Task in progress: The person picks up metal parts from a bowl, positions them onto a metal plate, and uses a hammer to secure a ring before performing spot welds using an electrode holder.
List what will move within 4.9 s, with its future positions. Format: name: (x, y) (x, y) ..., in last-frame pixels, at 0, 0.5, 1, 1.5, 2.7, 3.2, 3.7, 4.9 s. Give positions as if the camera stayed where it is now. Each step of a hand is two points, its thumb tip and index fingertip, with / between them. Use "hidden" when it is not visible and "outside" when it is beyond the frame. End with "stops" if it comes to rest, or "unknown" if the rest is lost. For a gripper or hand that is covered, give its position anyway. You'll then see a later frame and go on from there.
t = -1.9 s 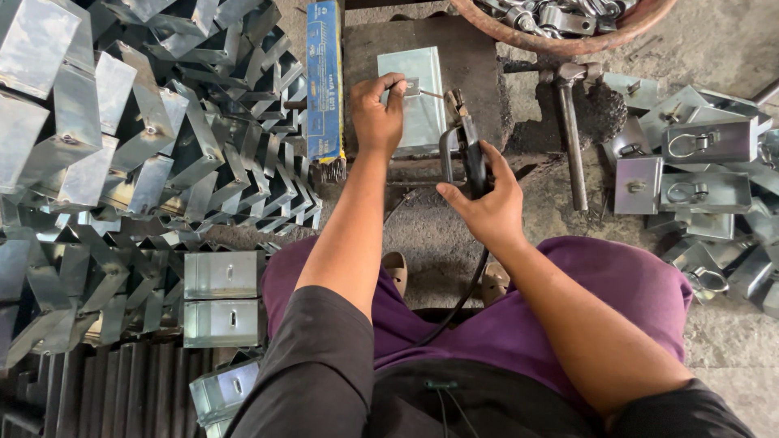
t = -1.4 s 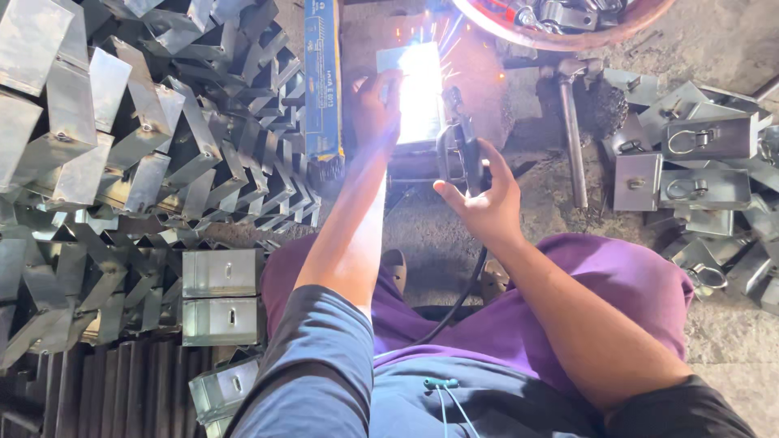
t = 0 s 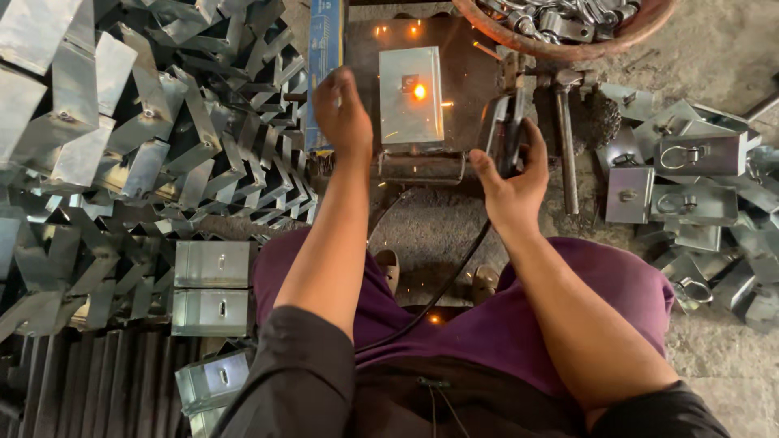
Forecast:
black electrode holder: (508, 119) (525, 117) (551, 115) (535, 126) (465, 161) (464, 159) (464, 159) (398, 180)
galvanized metal box with ring: (410, 95) (401, 97) (393, 96) (412, 118) (404, 122) stops
left hand: (349, 78)/(346, 75) (438, 144)/(376, 113) (352, 151)/(416, 145) (371, 164)/(366, 92) (361, 163)/(352, 98) (362, 164)/(353, 99) (361, 160)/(352, 96) (446, 255)/(446, 229)
right hand: (474, 150)/(524, 120) (491, 148)/(532, 118) (530, 142)/(560, 120) (515, 154)/(542, 128) (454, 189)/(474, 156) (460, 184)/(472, 157) (462, 184)/(476, 156) (416, 217)/(410, 197)

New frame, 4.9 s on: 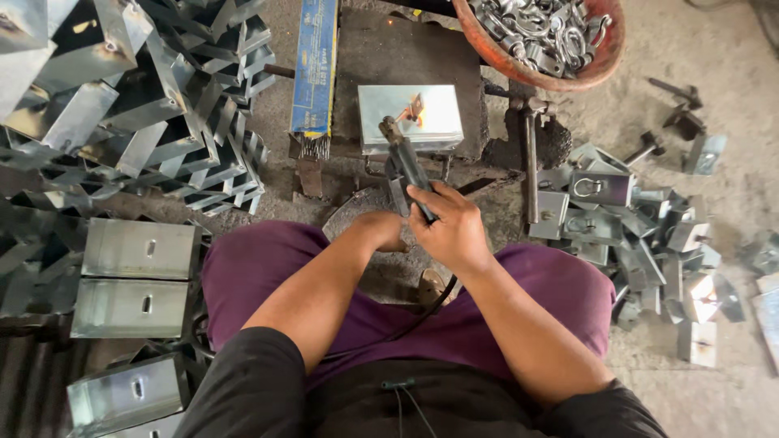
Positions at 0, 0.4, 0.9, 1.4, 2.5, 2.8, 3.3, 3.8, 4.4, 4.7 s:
black electrode holder: (408, 168) (395, 174) (387, 164) (387, 161) (607, 149) (669, 260) (596, 317) (629, 325) stops
galvanized metal box with ring: (410, 117) (410, 117) (410, 117) (410, 117) (410, 117) (413, 110) (416, 113) (594, 229) stops
left hand: (405, 253)/(403, 229) (407, 250)/(403, 231) (408, 250)/(405, 231) (408, 247)/(406, 231) (420, 173)/(410, 158) (370, 155)/(373, 61) (426, 150)/(474, 100) (591, 226)/(612, 167) (151, 206)/(140, 203) (146, 278)/(138, 287)
right hand: (414, 208)/(414, 187) (413, 199)/(413, 179) (411, 200)/(412, 179) (412, 196)/(413, 177) (629, 176)/(592, 147) (657, 265)/(626, 250) (566, 314)/(553, 321) (605, 321)/(600, 324) (497, 198)/(498, 189) (430, 197)/(432, 191)

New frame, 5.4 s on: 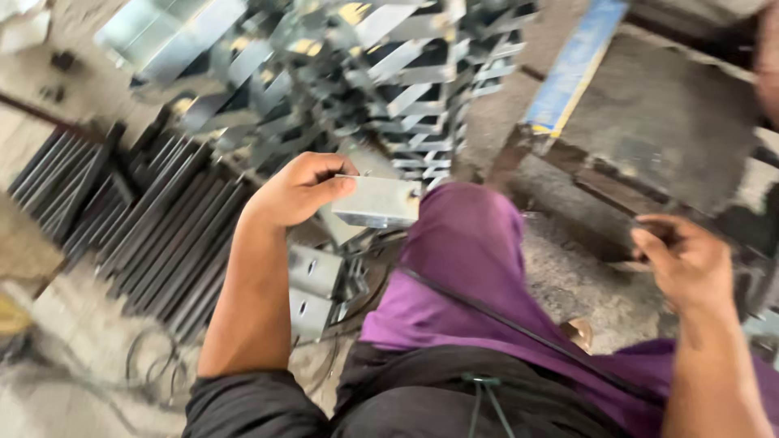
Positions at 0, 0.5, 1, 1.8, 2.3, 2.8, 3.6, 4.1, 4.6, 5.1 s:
galvanized metal box with slot: (375, 201) (679, 175) (661, 178) (655, 185) (655, 185) (655, 185) (655, 185) (655, 185) (645, 207) (654, 152)
steel ring with tab: hidden hidden hidden outside (674, 159) (665, 158) (654, 162) (637, 173) (661, 185) (660, 148)
steel hammer: outside outside outside outside outside outside (681, 242) outside outside outside
left hand: (351, 187)/(351, 190) (637, 211)/(638, 202) (645, 218)/(645, 200) outside (697, 142)/(684, 142) (686, 142)/(664, 133) (672, 144)/(672, 137) (645, 149)/(642, 133) (670, 166)/(679, 147) (616, 208)/(626, 181)
right hand: (636, 232)/(638, 221) (672, 228)/(674, 220) (696, 233)/(693, 230) (756, 244)/(757, 238) (735, 259)/outside (744, 282)/(755, 280) (647, 304)/(661, 295) outside/(746, 321) outside (741, 296)/outside

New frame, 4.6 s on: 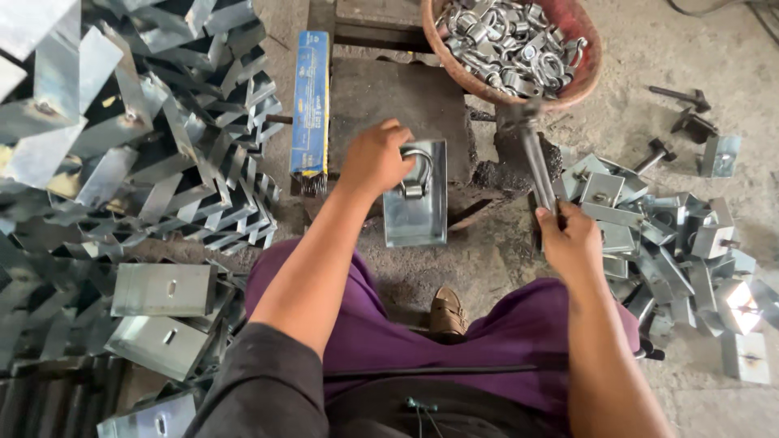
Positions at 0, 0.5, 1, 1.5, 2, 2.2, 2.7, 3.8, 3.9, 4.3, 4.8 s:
black electrode holder: (654, 353) (654, 353) (646, 338) (639, 324) (603, 161) (526, 172) (470, 171) (461, 166) (462, 166) (463, 167) (456, 165)
galvanized metal box with slot: (415, 193) (398, 146) (392, 144) (395, 133) stops
steel ring with tab: (415, 170) (398, 142) (392, 133) (399, 134) (395, 126) (395, 128) (393, 125) hidden hidden hidden hidden
steel hammer: (536, 164) (535, 174) (562, 162) stops
left hand: (411, 154)/(408, 137) (401, 202)/(394, 178) (395, 124)/(392, 119) (394, 127)/(390, 116) (388, 120)/(387, 113) (390, 122)/(390, 116) (390, 119)/(387, 113) (390, 118)/(388, 112) (390, 119)/(389, 114) (390, 120)/(392, 116) (388, 117)/(387, 112)
right hand: (538, 211)/(542, 217) (520, 207)/(534, 181) (599, 238)/(617, 220) (627, 302)/(687, 293) (590, 169)/(576, 159) (531, 169)/(511, 173) (435, 195)/(461, 167) (423, 199)/(449, 167) (422, 197)/(448, 165) (421, 199)/(449, 164) (414, 206)/(446, 164)

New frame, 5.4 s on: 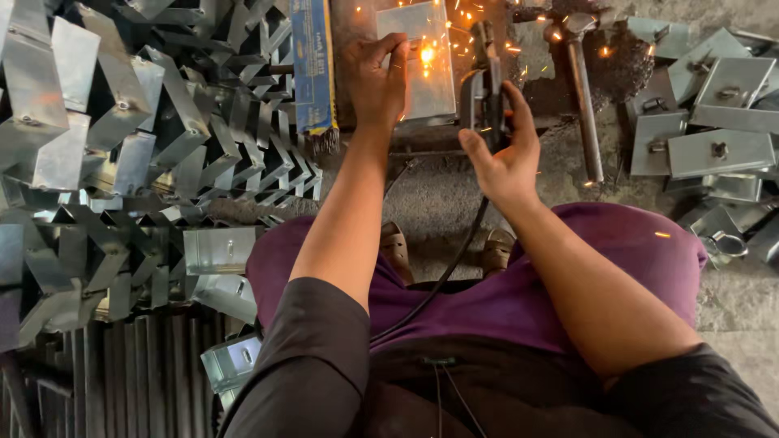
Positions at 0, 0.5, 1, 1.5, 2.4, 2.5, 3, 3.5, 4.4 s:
black electrode holder: (488, 91) (513, 96) (531, 100) (548, 97) (502, 109) (490, 127) (469, 130) stops
galvanized metal box with slot: (415, 62) (415, 62) (391, 63) (436, 70) (418, 97) (421, 100) (426, 89) stops
steel ring with tab: (416, 55) (416, 55) (377, 52) (431, 49) (420, 90) (424, 93) hidden hidden hidden
left hand: (408, 47)/(402, 41) (386, 81)/(363, 61) (412, 103)/(359, 91) (372, 124)/(443, 119) (373, 152)/(362, 70) (375, 152)/(359, 70) (372, 133)/(366, 76) (372, 141)/(360, 71) (375, 140)/(358, 64)
right hand: (465, 131)/(507, 87) (491, 122)/(523, 87) (515, 121)/(540, 88) (532, 115)/(560, 87) (494, 139)/(517, 104) (485, 154)/(506, 119) (455, 162)/(487, 123) (459, 153)/(472, 123) (459, 153)/(475, 120)

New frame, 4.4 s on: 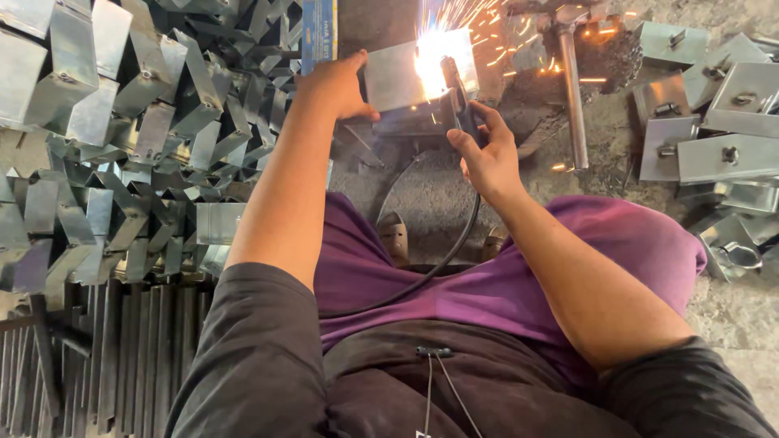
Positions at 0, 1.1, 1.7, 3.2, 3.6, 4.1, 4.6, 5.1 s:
black electrode holder: (461, 107) (415, 140) (423, 143) (423, 138) (426, 133) (606, 112) (694, 265) (680, 282)
galvanized metal box with slot: (420, 71) (422, 83) (422, 83) (422, 83) (422, 83) (422, 83) (422, 83) (734, 113)
steel ring with tab: hidden (430, 70) (430, 70) (430, 70) (430, 70) (430, 70) (430, 70) (748, 122)
left hand: (373, 124)/(359, 49) (456, 215)/(451, 192) (463, 205)/(461, 182) (458, 209)/(456, 183) (459, 203)/(461, 181) (401, 129)/(359, 47) (400, 121)/(391, 31) (721, 169)/outside
right hand: (452, 135)/(470, 104) (440, 173)/(427, 155) (438, 163)/(429, 140) (446, 161)/(435, 138) (449, 157)/(439, 134) (711, 99)/(608, 99) (724, 261)/(687, 264) (693, 283)/(677, 297)

